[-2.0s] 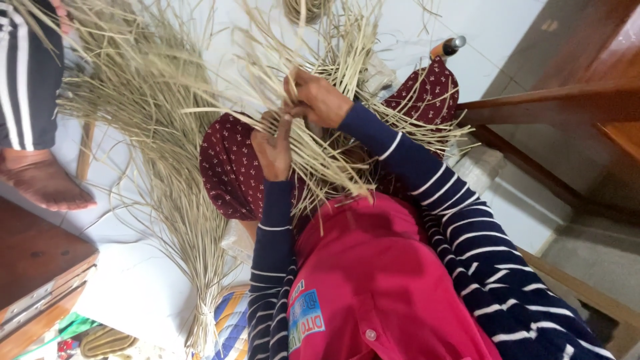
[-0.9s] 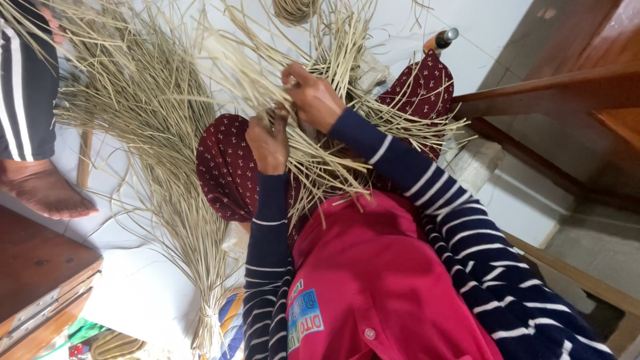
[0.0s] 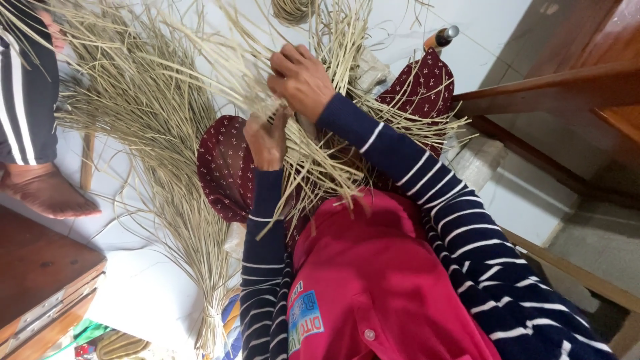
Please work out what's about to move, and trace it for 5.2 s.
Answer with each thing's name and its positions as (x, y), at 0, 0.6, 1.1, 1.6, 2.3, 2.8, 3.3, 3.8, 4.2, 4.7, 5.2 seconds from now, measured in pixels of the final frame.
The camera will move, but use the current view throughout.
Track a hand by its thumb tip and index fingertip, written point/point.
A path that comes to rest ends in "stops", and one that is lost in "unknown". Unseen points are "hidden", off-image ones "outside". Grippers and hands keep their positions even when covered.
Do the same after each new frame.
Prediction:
partly woven straw basket: (303, 108) (309, 104) (309, 105) (309, 107) (288, 123) (304, 123) (293, 117) (299, 112) (294, 112) stops
left hand: (289, 106)/(281, 117) (294, 103)/(277, 106) (289, 106)/(278, 113) (284, 109)/(280, 113) (327, 147)/(329, 135) (339, 151)/(347, 159) (293, 170)/(297, 158) (250, 133)/(259, 136) (246, 157)/(250, 157) (232, 170)/(237, 167) (261, 140)/(263, 140)
right hand: (272, 90)/(279, 82) (293, 118)/(303, 115) (311, 135)/(316, 134) (397, 186)/(394, 196) (336, 141)/(343, 148) (354, 155)/(360, 151) (268, 167)/(262, 165) (288, 161)/(283, 153) (261, 150)/(269, 147) (266, 137)/(276, 133) (304, 75)/(298, 79)

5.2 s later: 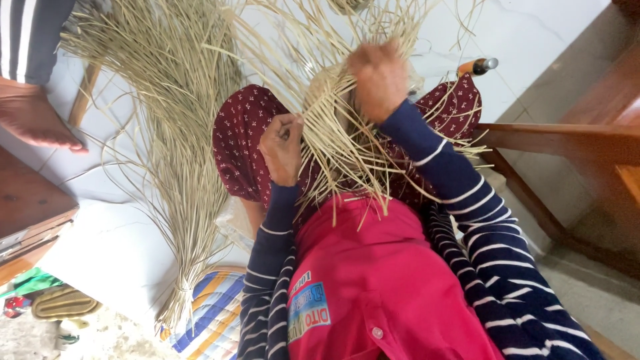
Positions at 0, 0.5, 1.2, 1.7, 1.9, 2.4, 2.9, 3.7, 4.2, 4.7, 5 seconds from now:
left hand: (300, 120)/(300, 121) (302, 115)/(299, 118) (298, 119)/(297, 114) (298, 119)/(298, 116) (297, 120)/(293, 112) (303, 114)/(300, 113) (303, 114)/(302, 112) (308, 109)/(306, 116) (310, 104)/(316, 113) (291, 111)/(293, 125) (317, 102)/(310, 115)
right hand: (356, 66)/(350, 68) (340, 121)/(339, 125) (307, 120)/(292, 117) (300, 127)/(307, 123) (298, 128)/(299, 130) (303, 131)/(299, 123) (307, 113)/(303, 109) (305, 98)/(306, 97) (313, 98)/(315, 101) (327, 103)/(318, 105) (310, 87)/(317, 87)

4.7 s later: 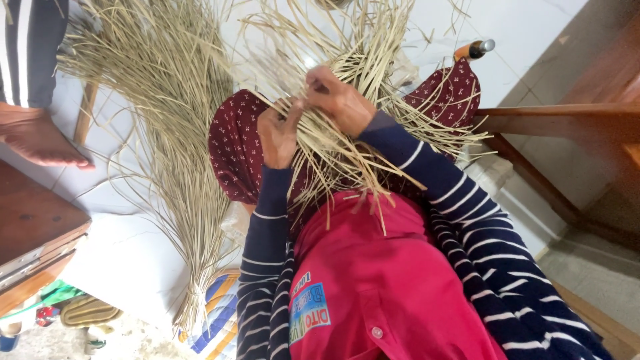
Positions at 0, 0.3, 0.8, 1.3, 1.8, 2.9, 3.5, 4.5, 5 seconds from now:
left hand: (280, 113)/(283, 126) (306, 101)/(301, 114) (313, 104)/(299, 107) (311, 93)/(305, 99) (304, 104)/(303, 121) (366, 146)/(369, 149) (334, 140)/(340, 139) (210, 124)/(212, 125) (230, 133)/(233, 130)
right hand: (316, 101)/(307, 104) (298, 87)/(304, 86) (314, 113)/(323, 117) (319, 116)/(328, 114) (380, 187)/(380, 199) (355, 111)/(361, 112) (343, 148)/(348, 157) (592, 55)/(590, 56) (439, 7)/outside

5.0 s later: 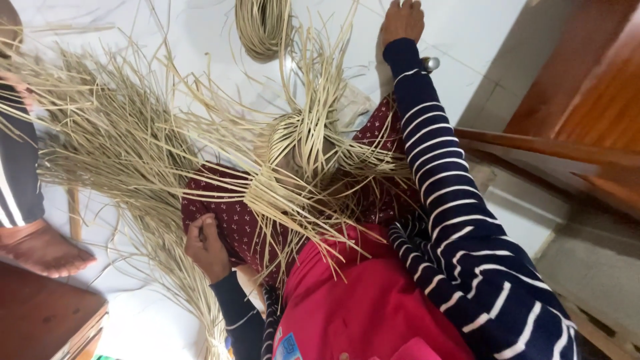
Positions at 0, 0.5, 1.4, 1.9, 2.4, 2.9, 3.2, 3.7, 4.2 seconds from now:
single straw strand: hidden (398, 27) (281, 187) (453, 18) outside outside (418, 2) hidden hidden
thin straw strand: hidden hidden hidden hidden outside (420, 19) (406, 55) (194, 264) (197, 241)
left hand: (208, 219)/(211, 215) (173, 244)/(176, 234) (193, 207)/(195, 196) (252, 170)/(262, 165) (390, 57)/(393, 63) (391, 48)/(394, 54) (380, 53)/(388, 56) (195, 228)/(204, 225) (188, 237)/(189, 231)
right hand: (395, 19)/(396, 5) (394, 17)/(403, 10) (337, 170)/(335, 173) (458, 25)/(461, 31) (483, 7)/outside (517, 26)/(510, 14) (410, 52)/(411, 46) (258, 187)/(263, 179) (247, 188)/(257, 182)

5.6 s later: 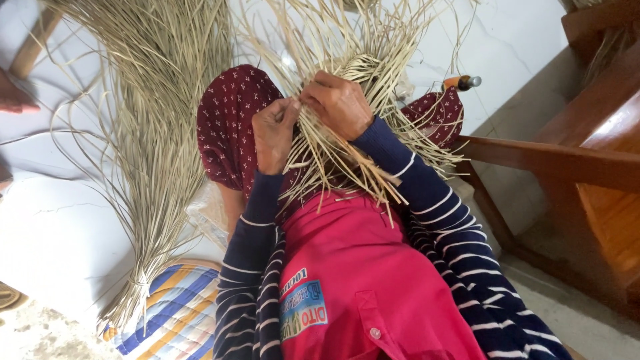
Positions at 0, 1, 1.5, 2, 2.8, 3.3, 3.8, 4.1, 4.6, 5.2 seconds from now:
left hand: (301, 101)/(303, 100) (300, 100)/(302, 103) (296, 105)/(296, 100) (304, 100)/(297, 94) (305, 101)/(302, 108) (306, 98)/(305, 108) (303, 101)/(302, 115) (303, 99)/(303, 112) (303, 96)/(302, 107) (316, 99)/(298, 124)
right hand: (306, 100)/(309, 98) (338, 114)/(329, 119) (298, 105)/(300, 101) (306, 117)/(309, 117) (304, 85)/(314, 90) (317, 108)/(323, 112) (314, 123)/(323, 126) (336, 163)/(338, 166) (468, 217)/(405, 196) (384, 80)/(385, 59)

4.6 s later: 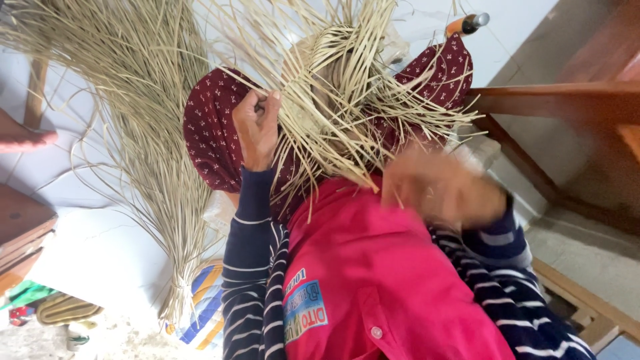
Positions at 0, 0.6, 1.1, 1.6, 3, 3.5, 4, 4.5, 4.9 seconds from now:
partly woven straw basket: (318, 78) (324, 82) (325, 83) (324, 81) (328, 106) (331, 99) (328, 97) stops
left hand: (272, 93)/(276, 105) (285, 94)/(274, 124) (300, 104)/(287, 134) (274, 107)/(286, 87) (306, 112)/(298, 105) (317, 99)/(307, 90) (314, 96)/(308, 104) (314, 100)/(303, 100) (305, 104)/(301, 114)
right hand: (443, 210)/(382, 189) (368, 47)/(364, 24) (372, 33)/(362, 23) (373, 29)/(363, 31) (333, 136)/(331, 99) (343, 98)/(327, 90) (326, 77)/(325, 75) (290, 40)/(287, 41) (310, 97)/(311, 92)

